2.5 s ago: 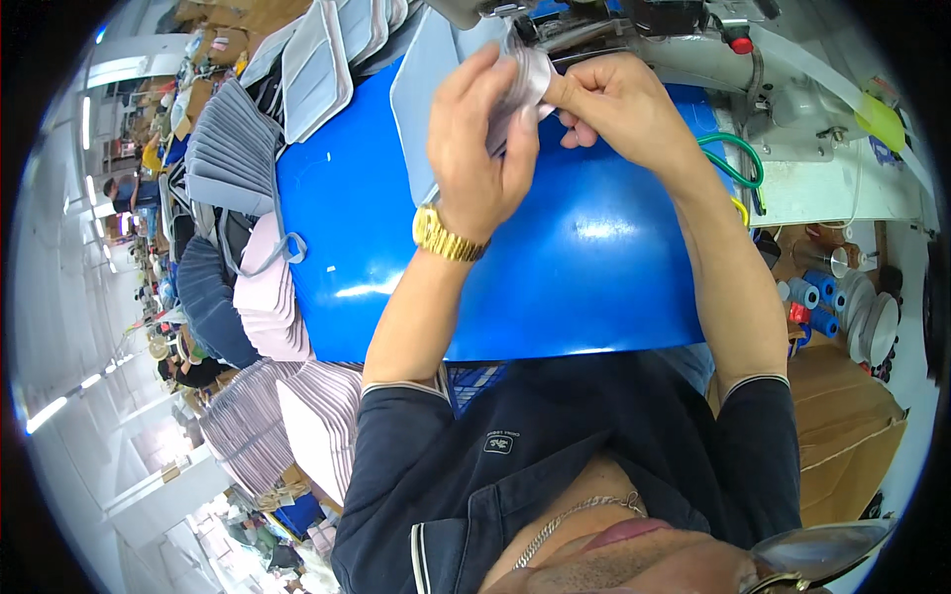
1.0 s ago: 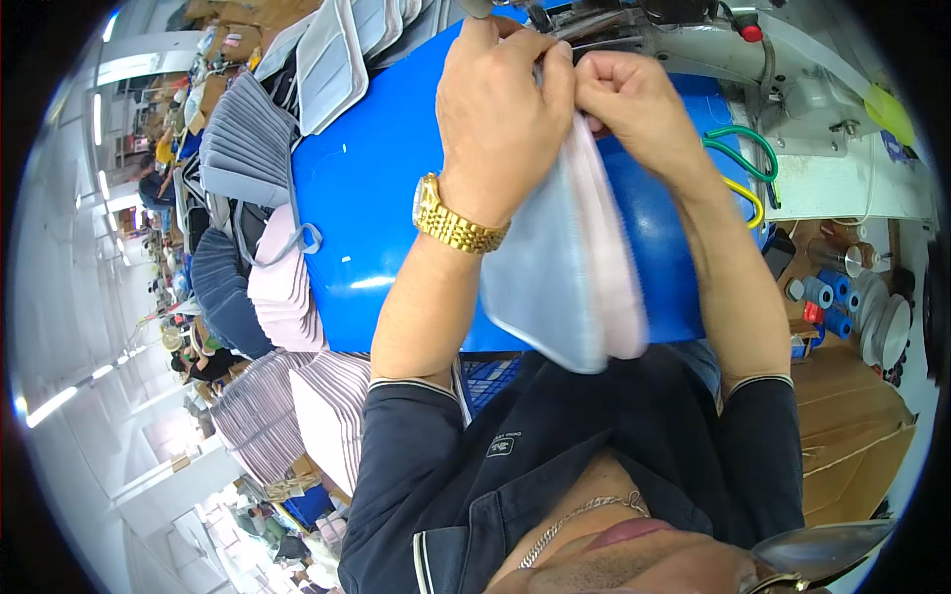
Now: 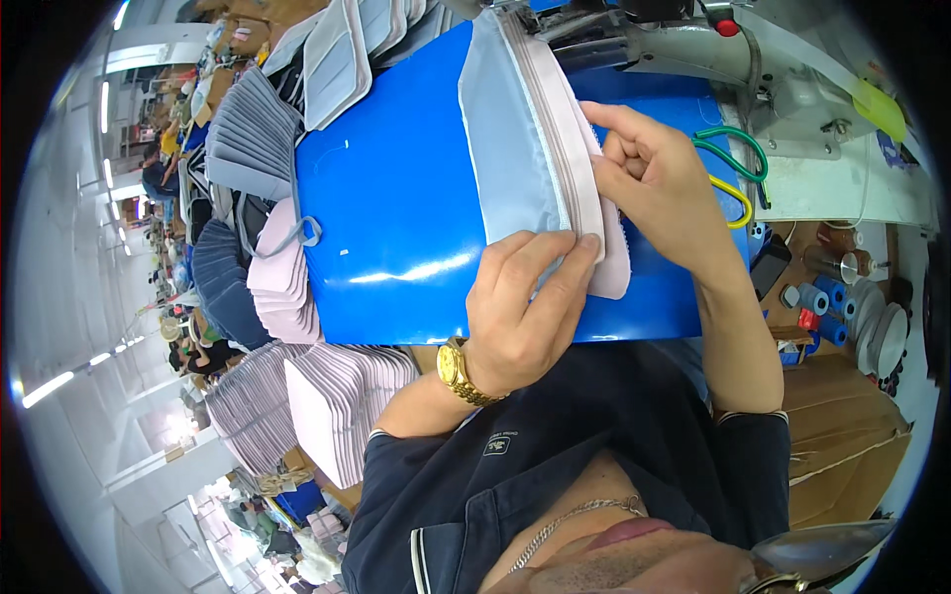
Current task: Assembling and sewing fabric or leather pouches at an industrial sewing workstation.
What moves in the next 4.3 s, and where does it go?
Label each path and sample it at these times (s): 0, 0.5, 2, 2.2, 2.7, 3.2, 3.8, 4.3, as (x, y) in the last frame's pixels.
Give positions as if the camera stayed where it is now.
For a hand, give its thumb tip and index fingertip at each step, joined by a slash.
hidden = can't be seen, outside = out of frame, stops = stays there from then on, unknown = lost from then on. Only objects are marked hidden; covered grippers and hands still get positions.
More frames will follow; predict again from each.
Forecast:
grey-blue and pink zippered pouch: (535, 156) (522, 105) (487, 60) (483, 52) (450, 61) (533, 180) (499, 116) (457, 68)
left hand: (571, 270)/(592, 243) (572, 185)/(579, 154) (498, 90)/(523, 47) (511, 118)/(538, 85) (530, 79)/(544, 53) (539, 80)/(537, 59) (579, 178)/(564, 142) (547, 75)/(538, 62)
right hand: (584, 165)/(579, 120) (571, 100)/(548, 61) (548, 94)/(548, 115) (515, 105)/(506, 136) (525, 89)/(508, 122) (564, 111)/(592, 123) (573, 174)/(580, 203) (546, 78)/(558, 118)

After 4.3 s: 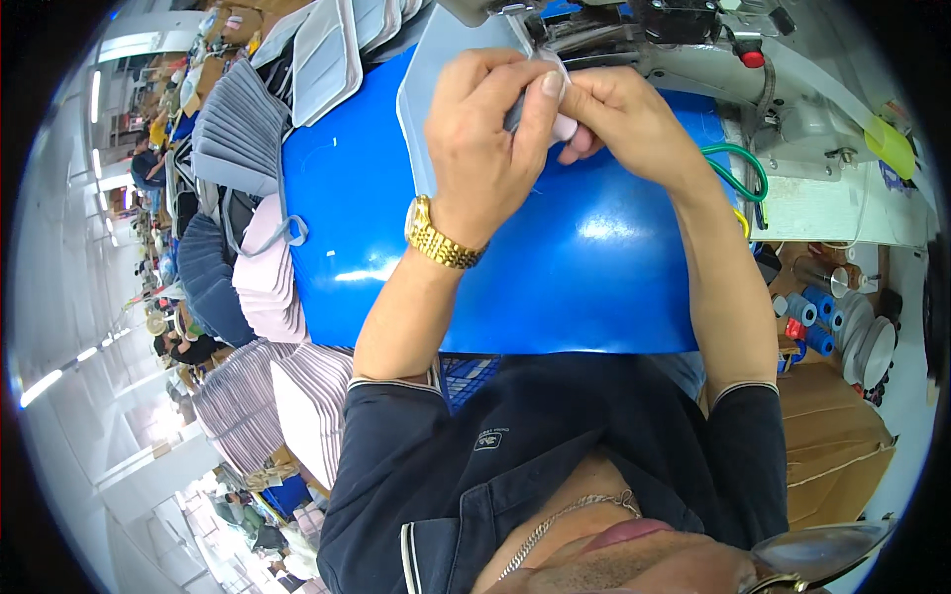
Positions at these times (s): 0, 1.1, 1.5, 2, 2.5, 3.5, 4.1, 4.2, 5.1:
grey-blue and pink zippered pouch: (453, 74) (472, 74) (447, 96) (515, 238) (557, 218) (559, 180) (544, 159) (543, 142) (491, 77)
left hand: (549, 86)/(539, 72) (523, 143)/(537, 106) (535, 95)/(550, 70) (557, 69)/(549, 67) (528, 96)/(551, 66) (531, 76)/(532, 58) (552, 119)/(543, 88) (545, 103)/(535, 72) (574, 59)/(555, 28)
right hand: (546, 88)/(555, 128) (517, 120)/(495, 150) (514, 103)/(495, 131) (546, 82)/(540, 121) (567, 86)/(580, 126) (704, 62)/(699, 86) (571, 113)/(555, 71) (568, 106)/(551, 72) unknown

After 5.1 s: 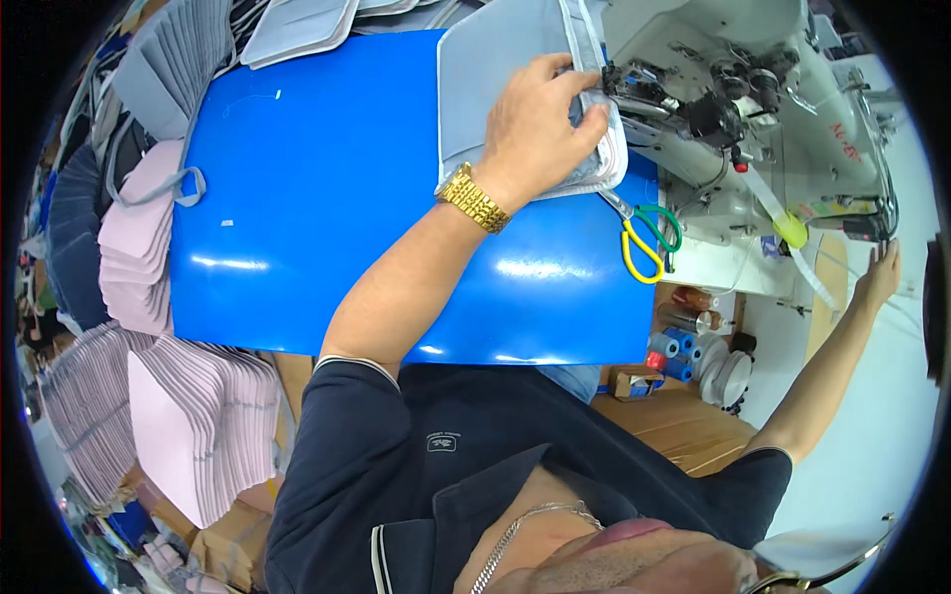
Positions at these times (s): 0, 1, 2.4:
grey-blue and pink zippered pouch: (513, 89) (456, 75) hidden
left hand: (599, 109)/(590, 78) (518, 106)/(531, 87) (425, 53)/(422, 46)
right hand: (891, 244)/(888, 236) (898, 223)/(890, 214) (700, 478)/(698, 477)

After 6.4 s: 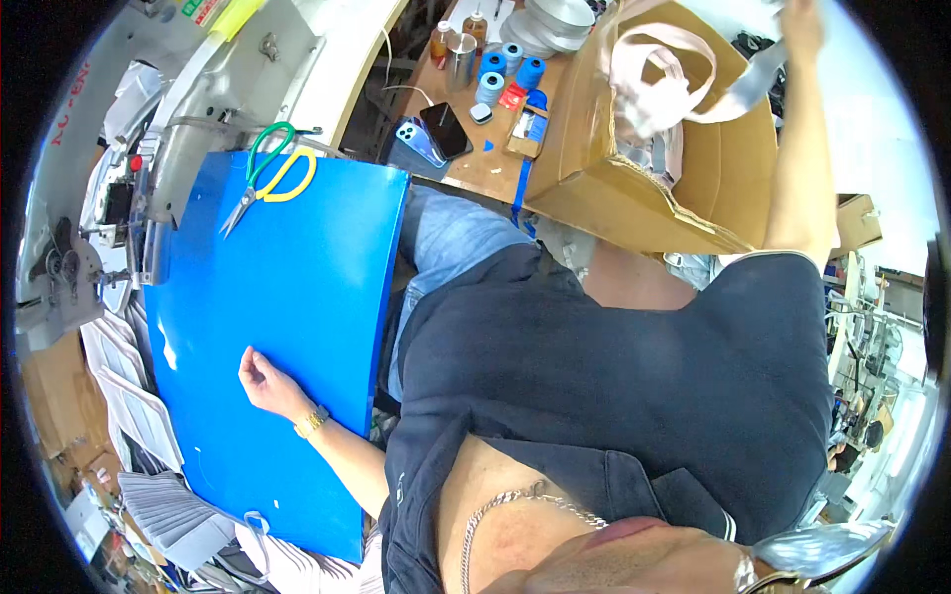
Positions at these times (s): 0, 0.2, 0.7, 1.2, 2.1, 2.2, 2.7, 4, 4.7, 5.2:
pink zipper strip loop: hidden hidden (630, 163) (566, 186) (209, 379) (219, 419) (296, 406) (267, 319) (284, 310) (246, 320)
grey-blue fabric pocket panel: hidden hidden hidden hidden hidden hidden hidden (253, 575) (324, 419) (310, 423)
pink and grey fabric strip bundle: (676, 82) (573, 40) hidden hidden hidden hidden hidden hidden hidden hidden
left hand: (255, 352)/(251, 346) (252, 360)/(248, 354) (247, 371)/(243, 366) (250, 364)/(247, 358) (224, 400)/(221, 352) (200, 454)/(182, 399) (224, 473)/(207, 438) outside (265, 372)/(253, 368) (274, 372)/(268, 367)
right hand: (771, 16)/(779, 20) (666, 94)/(671, 98) (608, 176)/(602, 160) unknown

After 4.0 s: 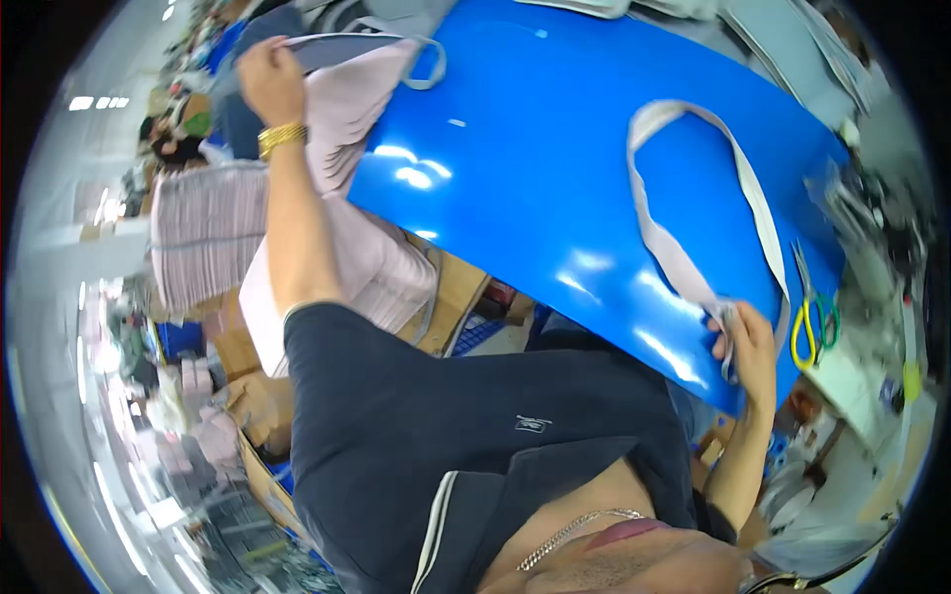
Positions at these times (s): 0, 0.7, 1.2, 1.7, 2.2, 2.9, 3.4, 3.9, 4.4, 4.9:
pink zipper strip loop: (698, 223) (708, 260) (739, 254) (740, 256) (740, 256) (762, 224) (817, 224) (800, 253) (791, 248) (800, 220)
grey-blue fabric pocket panel: (339, 50) (579, 248) (611, 271) (614, 276) (616, 277) (690, 257) (754, 228) (746, 199) (777, 172) (786, 129)
left hand: (283, 55)/(289, 46) (650, 197)/(656, 182) (682, 261)/(681, 242) (686, 282)/(690, 263) (691, 289)/(688, 267) (747, 174)/(736, 163) (809, 138)/(813, 138) (799, 114)/(816, 109) (789, 113)/(792, 84) (756, 144)/(805, 175)
right hand: (732, 310)/(717, 316) (703, 296)/(691, 300) (697, 281)/(683, 279) (688, 302)/(684, 284) (689, 306)/(685, 296) (759, 314)/(752, 301) (810, 303)/(799, 291) (804, 277)/(790, 261) (815, 210)/(802, 187) (808, 207)/(795, 187)

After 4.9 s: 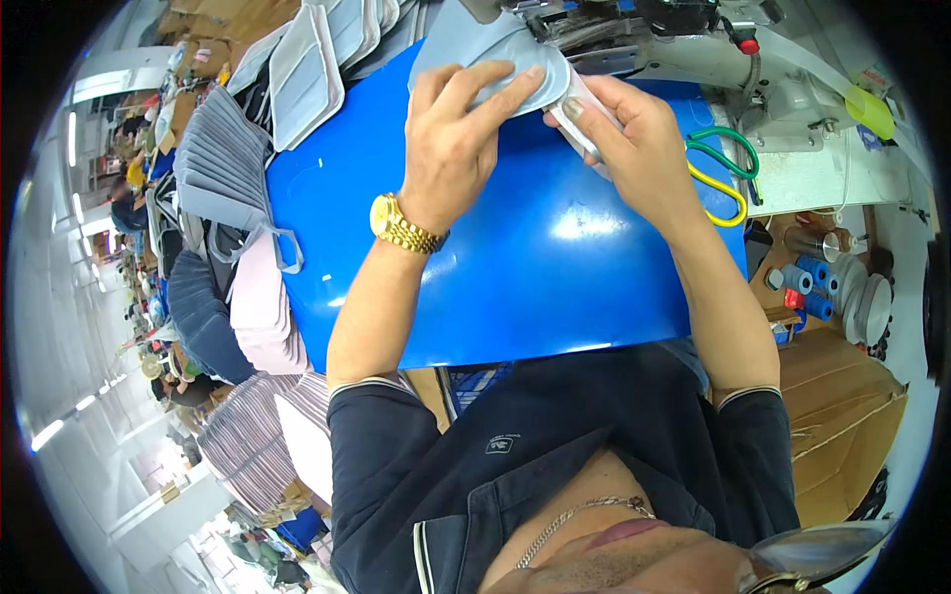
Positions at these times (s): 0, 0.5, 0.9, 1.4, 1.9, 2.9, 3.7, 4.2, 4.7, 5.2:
pink zipper strip loop: (584, 119) (578, 86) (583, 91) (588, 93) (584, 113) (590, 89) (590, 95) (588, 93) (545, 126) (618, 179)
grey-blue fabric pocket panel: (483, 67) (421, 137) (529, 184) (507, 155) (454, 102) (572, 196) (497, 166) (454, 95) (403, 82) (525, 194)
left hand: (482, 106)/(541, 78) (525, 93)/(547, 58) (558, 113)/(543, 78) (526, 249)/(577, 223) (467, 133)/(550, 122) (609, 147)/(578, 56) (543, 300)/(594, 277) (478, 172)/(556, 152) (476, 106)/(532, 67) (565, 108)/(566, 55)
right hand: (572, 103)/(553, 95) (556, 88)/(555, 87) (564, 93)/(560, 80) (568, 92)/(551, 82) (555, 90)/(539, 82) (579, 95)/(553, 77) (569, 91)/(541, 74) (569, 90)/(543, 70) (561, 91)/(546, 72) (567, 87)/(560, 80)

